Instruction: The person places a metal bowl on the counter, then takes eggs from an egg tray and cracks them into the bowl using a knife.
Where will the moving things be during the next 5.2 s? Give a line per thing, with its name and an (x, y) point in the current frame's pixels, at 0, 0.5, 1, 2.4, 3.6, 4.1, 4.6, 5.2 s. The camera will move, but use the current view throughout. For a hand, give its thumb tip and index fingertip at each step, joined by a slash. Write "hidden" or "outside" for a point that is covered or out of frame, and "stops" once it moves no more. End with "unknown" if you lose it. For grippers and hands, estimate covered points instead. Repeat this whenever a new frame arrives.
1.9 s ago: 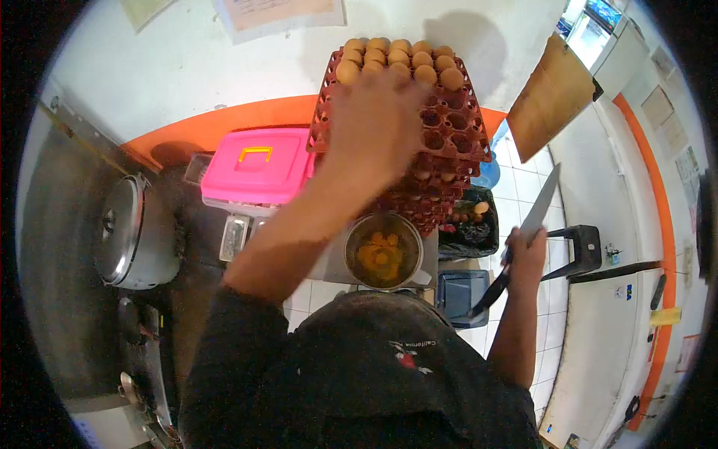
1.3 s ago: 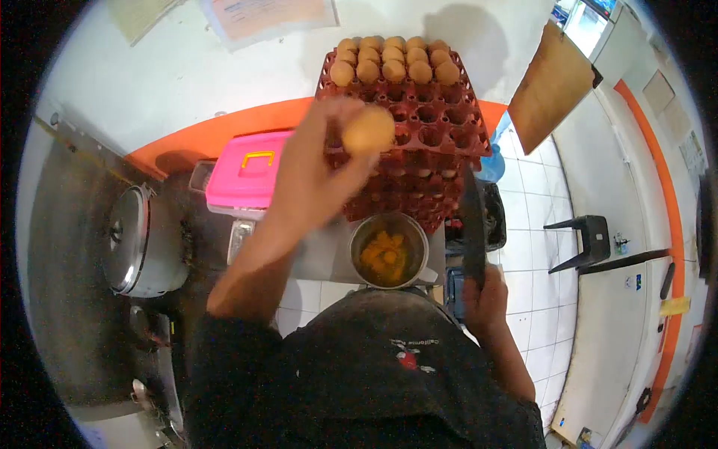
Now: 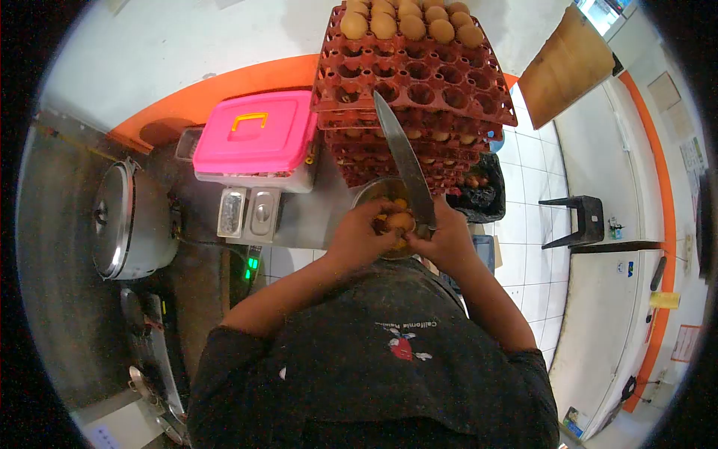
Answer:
large kitchen knife: (411, 175) (409, 173) (529, 172) (432, 217) (412, 177) (409, 174) (402, 174) (446, 177)
brown egg: (398, 223) (400, 215) (476, 196) hidden hidden hidden hidden hidden
brown egg: (353, 26) (353, 26) (353, 26) (372, 182) (399, 227) (397, 216) (395, 214) (419, 206)
left hand: (397, 234)/(397, 209) (395, 223)/(398, 201) (467, 201)/(467, 190) (373, 187)/(373, 154) (400, 238)/(394, 211) (400, 231)/(394, 203) (396, 229)/(393, 201) (407, 219)/(401, 195)
right hand: (410, 232)/(420, 194) (411, 224)/(420, 191) (477, 221)/(506, 192) (450, 258)/(450, 239) (411, 239)/(427, 205) (410, 228)/(420, 196) (406, 229)/(417, 197) (425, 227)/(444, 204)

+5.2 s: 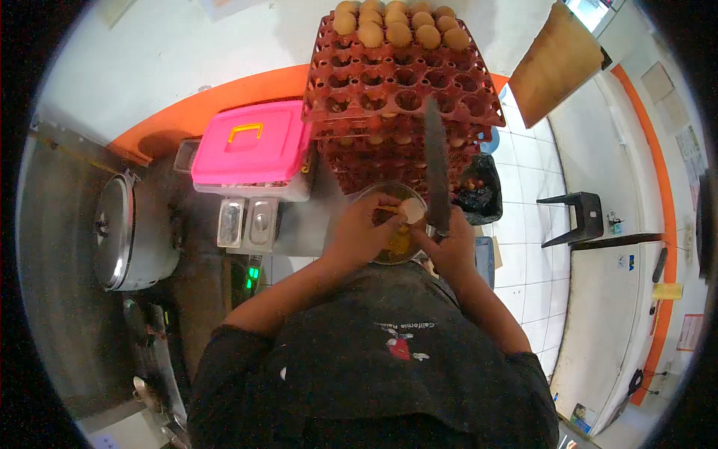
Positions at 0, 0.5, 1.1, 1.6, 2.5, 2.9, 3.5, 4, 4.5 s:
large kitchen knife: (438, 180) (555, 179) (488, 213) (413, 223) (394, 181) (446, 176) (549, 187) (478, 219) (419, 217)
brown egg: (412, 210) (509, 178) hidden hidden hidden hidden hidden hidden hidden
brown egg: (370, 35) (370, 35) (386, 27) (394, 206) (390, 223) (411, 211) hidden hidden hidden
brown egg: (398, 35) (398, 35) (398, 35) (398, 35) (398, 35) (398, 35) (405, 62) (414, 103) (385, 210)
left hand: (400, 223)/(394, 199) (482, 158)/(493, 125) (394, 49)/(385, 20) (401, 213)/(398, 198) (392, 230)/(388, 212) (403, 219)/(391, 201) (421, 41)/(421, 28) (423, 118)/(421, 69) (388, 216)/(387, 197)
right hand: (419, 230)/(437, 207) (525, 206)/(533, 201) (478, 251)/(481, 243) (437, 270)/(436, 247) (406, 237)/(413, 202) (421, 227)/(439, 202) (519, 223)/(530, 210) (473, 249)/(477, 242) (431, 258)/(436, 241)

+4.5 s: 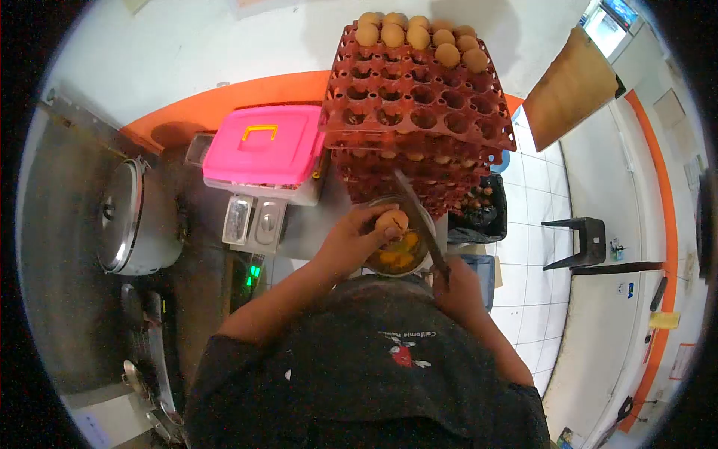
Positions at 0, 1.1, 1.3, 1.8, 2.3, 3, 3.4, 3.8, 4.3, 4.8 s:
large kitchen knife: (424, 232) (509, 199) (568, 186) (537, 224) (437, 249) (405, 194) (404, 192) (428, 190) (576, 197) (526, 229)
brown egg: (392, 223) (456, 225) (537, 197) hidden hidden hidden hidden hidden hidden hidden
brown egg: (448, 55) (448, 55) (448, 55) (450, 54) (399, 217) (394, 241) (396, 232) (405, 226) (515, 202) hidden
brown egg: (476, 61) (476, 61) (476, 61) (476, 61) (476, 61) (476, 61) (476, 61) (476, 61) (476, 61) (496, 51)
left hand: (395, 229)/(395, 211) (450, 242)/(443, 211) (515, 227)/(520, 187) (456, 52)/(456, 38) (411, 224)/(407, 201) (394, 246)/(393, 229) (386, 240)/(388, 223) (395, 232)/(392, 209) (523, 148)/(528, 123) (493, 58)/(491, 42)
right hand: (433, 274)/(439, 257) (457, 238)/(481, 222) (538, 210)/(552, 207) (511, 259)/(522, 251) (443, 281)/(450, 272) (400, 254)/(420, 214) (409, 248)/(419, 211) (417, 241)/(434, 215) (544, 214)/(555, 211) (505, 265)/(512, 253)

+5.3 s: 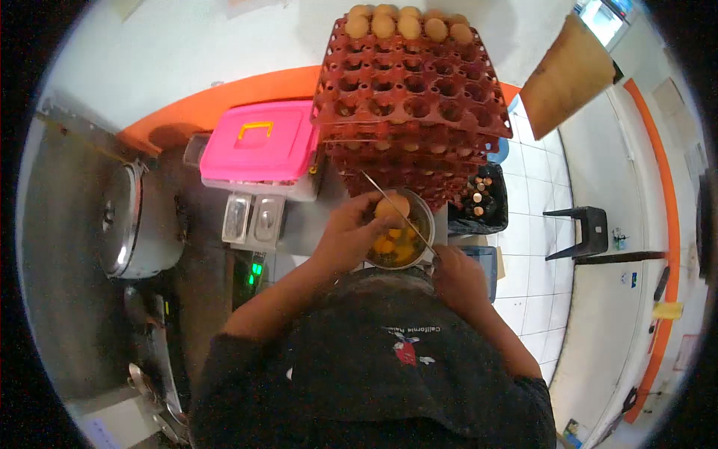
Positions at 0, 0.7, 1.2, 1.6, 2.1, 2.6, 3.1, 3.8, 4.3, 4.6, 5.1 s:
large kitchen knife: (408, 222) (400, 183) (394, 186) (392, 187) (397, 189) (395, 187) (510, 193) (525, 214) (475, 229) (421, 237) (396, 229)
brown egg: (393, 210) (392, 227) (391, 228) (390, 228) (390, 230) (393, 225) (459, 210) hidden hidden hidden hidden
brown egg: (461, 34) (461, 34) (461, 34) (461, 34) (461, 34) (461, 34) (461, 34) (464, 75) (464, 137) (391, 210) (379, 218)
left hand: (394, 215)/(392, 196) (389, 238)/(390, 218) (389, 240)/(388, 222) (388, 240)/(387, 221) (390, 235)/(384, 221) (383, 238)/(384, 211) (445, 225)/(440, 201) (461, 36)/(464, 31) (462, 150)/(472, 97) (393, 213)/(393, 197) (381, 221)/(382, 207)
right hand: (438, 263)/(438, 253) (400, 239)/(412, 202) (399, 242)/(412, 209) (399, 244)/(410, 212) (398, 242)/(411, 209) (407, 235)/(418, 204) (458, 224)/(480, 210) (506, 249)/(513, 241) (472, 268)/(477, 256) (437, 275)/(438, 258) (423, 270)/(426, 259)

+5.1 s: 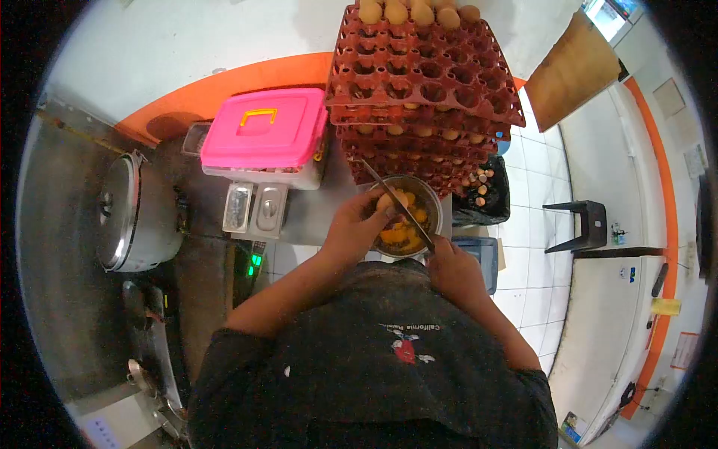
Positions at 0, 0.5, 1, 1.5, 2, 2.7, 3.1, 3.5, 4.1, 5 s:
large kitchen knife: (407, 216) (417, 177) (404, 178) (407, 173) (550, 161) (518, 192) (494, 204) (418, 202) (427, 174) (462, 173)
brown egg: (392, 203) (405, 224) (403, 220) (407, 207) (533, 170) hidden hidden hidden hidden hidden
brown egg: (449, 18) (449, 18) (449, 18) (449, 18) (449, 18) (454, 22) (480, 78) (411, 189) (413, 221) (429, 209)
left hand: (395, 206)/(395, 193) (403, 231)/(402, 214) (404, 231)/(399, 211) (401, 217)/(399, 194) (503, 196)/(515, 167) (457, 22)/(460, 13) (481, 93)/(497, 55) (411, 191)/(407, 178) (410, 233)/(410, 211) (419, 216)/(416, 197)
right hand: (434, 257)/(437, 246) (413, 235)/(427, 201) (409, 233)/(422, 207) (419, 222)/(431, 196) (524, 176)/(531, 182) (499, 234)/(509, 224) (482, 239)/(486, 232) (444, 251)/(447, 238) (423, 233)/(440, 203) (435, 225)/(456, 202)

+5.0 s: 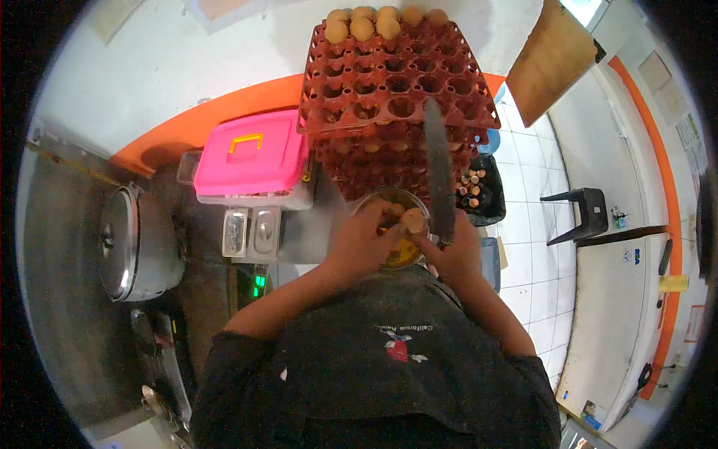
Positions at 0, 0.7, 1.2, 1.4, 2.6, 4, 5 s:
large kitchen knife: (441, 183) (524, 205) (476, 215) (428, 220) (389, 187) (518, 210) (408, 217)
brown egg: (388, 27) (396, 38) (406, 52) (389, 205) (391, 227) hidden hidden
brown egg: (361, 28) (361, 28) (361, 28) (361, 28) (361, 28) hidden (383, 208)
left hand: (402, 230)/(398, 211) (388, 26)/(391, 13) (412, 76)/(404, 34) (392, 215)/(386, 183) (390, 236)/(388, 215) (364, 27)/(369, 10) (390, 212)/(387, 196)
right hand: (419, 238)/(438, 212) (499, 244)/(512, 231) (466, 258)/(474, 244) (446, 260)/(448, 250) (403, 243)/(409, 205) (497, 247)/(510, 229) (433, 261)/(433, 243)

